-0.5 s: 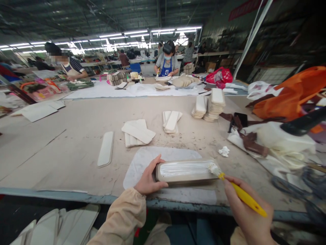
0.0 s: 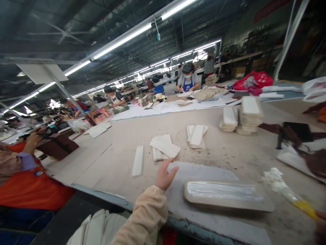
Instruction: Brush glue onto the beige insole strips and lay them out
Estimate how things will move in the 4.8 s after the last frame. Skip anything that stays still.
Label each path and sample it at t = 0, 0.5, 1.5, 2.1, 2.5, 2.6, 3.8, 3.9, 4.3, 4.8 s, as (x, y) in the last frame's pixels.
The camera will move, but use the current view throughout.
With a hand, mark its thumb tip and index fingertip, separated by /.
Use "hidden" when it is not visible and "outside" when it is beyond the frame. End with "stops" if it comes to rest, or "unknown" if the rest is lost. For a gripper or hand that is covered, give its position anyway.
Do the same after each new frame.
yellow glue brush: (319, 230) outside outside (317, 185) outside outside (268, 181) (268, 181) (268, 184) (221, 198)
white insole strip: (165, 147) (166, 144) (168, 148) (256, 192) (237, 195) (237, 198) (225, 191) (225, 192) (224, 193) (223, 193)
left hand: (178, 167)/(175, 159) (177, 157)/(171, 156) (167, 141)/(167, 142) (187, 168)/(182, 167) (187, 178)/(181, 179) (194, 184)/(185, 179) (189, 192)/(185, 194) (188, 192)/(185, 191) (189, 192)/(187, 186) (192, 189)/(186, 186)

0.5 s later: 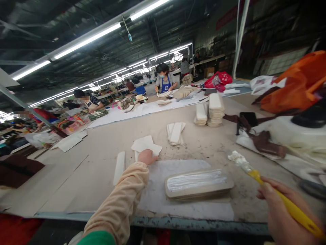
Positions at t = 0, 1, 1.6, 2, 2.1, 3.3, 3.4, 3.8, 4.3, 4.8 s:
yellow glue brush: (270, 190) (275, 191) (251, 161) (266, 183) (268, 177) (227, 164) (227, 164) (228, 166) (196, 187) (233, 175)
white insole strip: (147, 146) (148, 150) (214, 177) (201, 183) (202, 185) (197, 180) stops
left hand: (159, 157)/(154, 157) (146, 143)/(146, 145) (157, 167)/(154, 168) (161, 176)/(156, 179) (168, 181)/(162, 178) (169, 189)/(166, 192) (169, 189)/(166, 188) (169, 188)/(168, 183) (171, 185)/(167, 183) (169, 184)/(166, 182)
right hand: (266, 185)/(267, 181) (268, 186)/(264, 176) (246, 180)/(251, 168) (244, 189)/(262, 181) (240, 185)/(262, 180) (214, 168)/(220, 161) (215, 168)/(220, 161) (215, 170)/(221, 163) (190, 198)/(191, 192) (222, 177)/(226, 172)

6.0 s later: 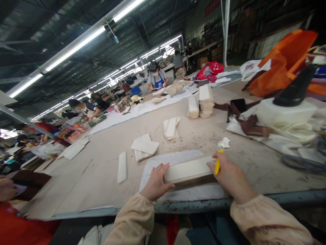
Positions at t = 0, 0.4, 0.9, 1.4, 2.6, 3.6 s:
yellow glue brush: (219, 159) (216, 156) (206, 162) (218, 162) (221, 161) (221, 161)
beige insole strip: (191, 171) (188, 169) (185, 164) (194, 161) (181, 159) (181, 163)
white insole strip: (191, 169) (188, 167) (185, 163) (194, 160) (181, 158) (182, 161)
left hand: (172, 185)/(169, 164) (168, 180)/(170, 161) (172, 170)/(174, 152) (184, 151)/(178, 144) (158, 145)/(155, 143) (151, 147)/(152, 148)
right hand: (210, 163)/(213, 158) (207, 162)/(210, 157) (199, 166)/(202, 168) (204, 165)/(212, 163) (206, 167)/(214, 161) (206, 168)/(213, 160)

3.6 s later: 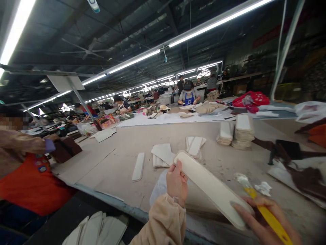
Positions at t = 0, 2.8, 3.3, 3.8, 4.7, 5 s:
yellow glue brush: (262, 208) hidden hidden hidden (202, 201) (213, 204)
beige insole strip: (211, 189) (143, 190) (132, 172) (139, 166) stops
white insole strip: (211, 187) (143, 189) (132, 171) (139, 165) stops
left hand: (181, 159)/(181, 160) (137, 177)/(137, 173) (131, 155)/(133, 156) (144, 156)/(142, 154) (189, 207)/(181, 176) (189, 206)/(179, 175)

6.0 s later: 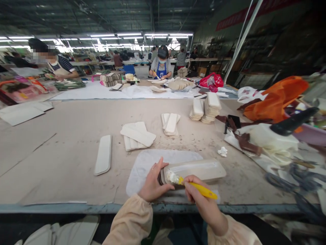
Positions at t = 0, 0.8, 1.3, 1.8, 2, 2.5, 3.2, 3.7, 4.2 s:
yellow glue brush: (191, 185) (239, 181) (200, 195) (182, 194) (183, 193) (185, 189) (224, 191) (223, 193) (221, 181)
right hand: (188, 181)/(187, 189) (231, 178)/(229, 177) (196, 194)/(193, 196) (178, 194)/(173, 192) (178, 193)/(175, 194) (180, 189)/(178, 190) (218, 188)/(215, 189) (218, 192)/(214, 190) (217, 182)/(212, 180)

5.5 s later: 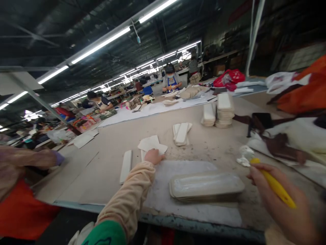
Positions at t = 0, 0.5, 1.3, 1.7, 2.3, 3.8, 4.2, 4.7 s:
yellow glue brush: (265, 175) (265, 175) (252, 184) (235, 188) (271, 182) (250, 173) stops
white insole strip: (153, 146) (153, 145) (153, 146) (153, 147) (153, 149) (209, 180) (209, 181) (207, 182)
left hand: (165, 155)/(160, 154) (162, 153)/(159, 154) (160, 153)/(157, 150) (159, 153)/(157, 150) (144, 137)/(145, 140) (178, 188)/(176, 175) (182, 198)/(178, 177) (185, 198)/(184, 183)
right hand: (253, 174)/(254, 168) (254, 173)/(254, 168) (248, 179)/(238, 182) (230, 181)/(228, 192) (255, 174)/(252, 173) (235, 174)/(245, 172) (235, 175)/(243, 172) (238, 176)/(244, 173)

